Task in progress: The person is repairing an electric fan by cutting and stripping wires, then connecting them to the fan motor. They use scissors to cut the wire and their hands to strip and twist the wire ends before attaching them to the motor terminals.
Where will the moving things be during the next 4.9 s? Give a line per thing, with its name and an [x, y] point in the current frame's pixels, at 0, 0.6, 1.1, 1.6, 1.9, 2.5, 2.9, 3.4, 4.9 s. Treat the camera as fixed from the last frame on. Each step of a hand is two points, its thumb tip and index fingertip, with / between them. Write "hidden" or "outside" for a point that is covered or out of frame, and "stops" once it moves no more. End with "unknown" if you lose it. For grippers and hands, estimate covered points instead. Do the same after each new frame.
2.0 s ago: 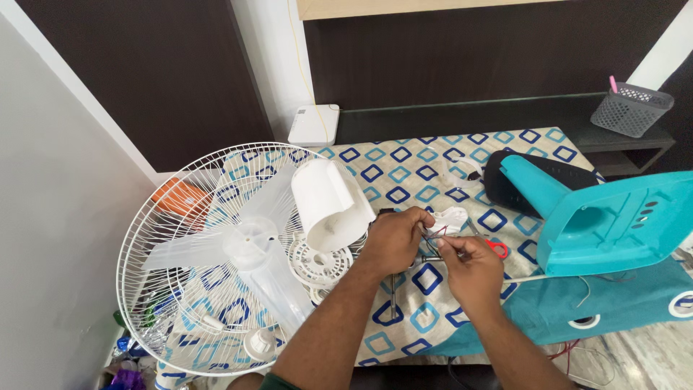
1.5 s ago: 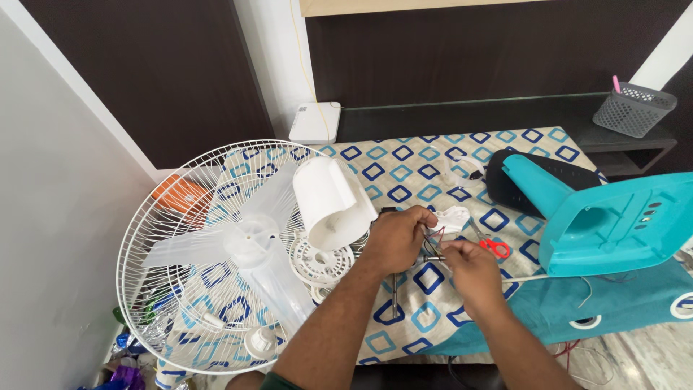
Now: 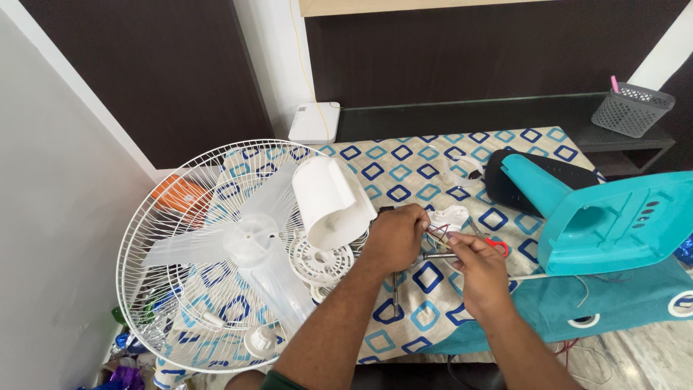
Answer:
left hand: [424, 222]/[424, 224] [431, 224]/[434, 217] [422, 213]/[420, 213] [422, 213]/[418, 214] [420, 212]/[417, 212] [421, 215]/[417, 212] [422, 220]/[437, 206] [433, 229]/[437, 228] [442, 238]/[439, 226]
right hand: [454, 242]/[449, 237] [439, 241]/[438, 240] [440, 247]/[440, 249] [449, 234]/[437, 224] [444, 240]/[435, 230] [429, 239]/[423, 227] [435, 231]/[429, 229] [450, 236]/[447, 233] [450, 239]/[446, 233]

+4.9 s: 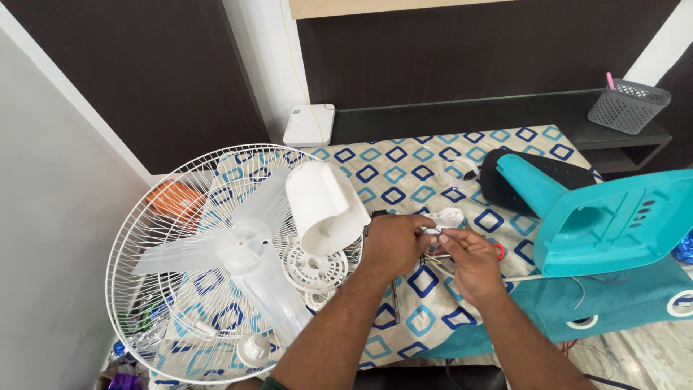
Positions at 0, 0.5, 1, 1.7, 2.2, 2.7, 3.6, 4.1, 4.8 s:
right hand: [445, 239]/[441, 233] [447, 237]/[445, 230] [447, 235]/[437, 233] [442, 242]/[438, 230] [444, 239]/[440, 236] [441, 240]/[436, 235] [437, 236]/[441, 229] [435, 234]/[441, 232] [436, 223]/[433, 234]

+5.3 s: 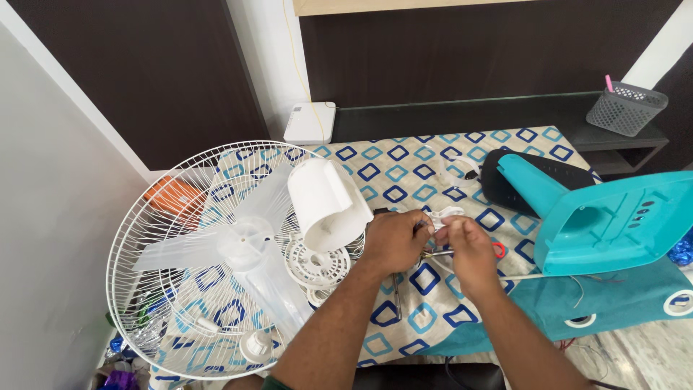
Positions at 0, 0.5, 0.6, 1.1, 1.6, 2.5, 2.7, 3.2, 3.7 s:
left hand: [432, 227]/[428, 228] [433, 232]/[429, 232] [432, 232]/[427, 234] [432, 229]/[429, 233] [434, 230]/[429, 233] [421, 244]/[427, 208] [425, 244]/[430, 210] [429, 237]/[429, 214] [430, 235]/[426, 217]
right hand: [455, 223]/[442, 226] [437, 223]/[433, 240] [434, 216]/[428, 240] [441, 224]/[434, 236] [439, 222]/[436, 230] [443, 272]/[441, 249] [437, 261]/[441, 243] [450, 257]/[448, 244] [436, 268]/[458, 243]

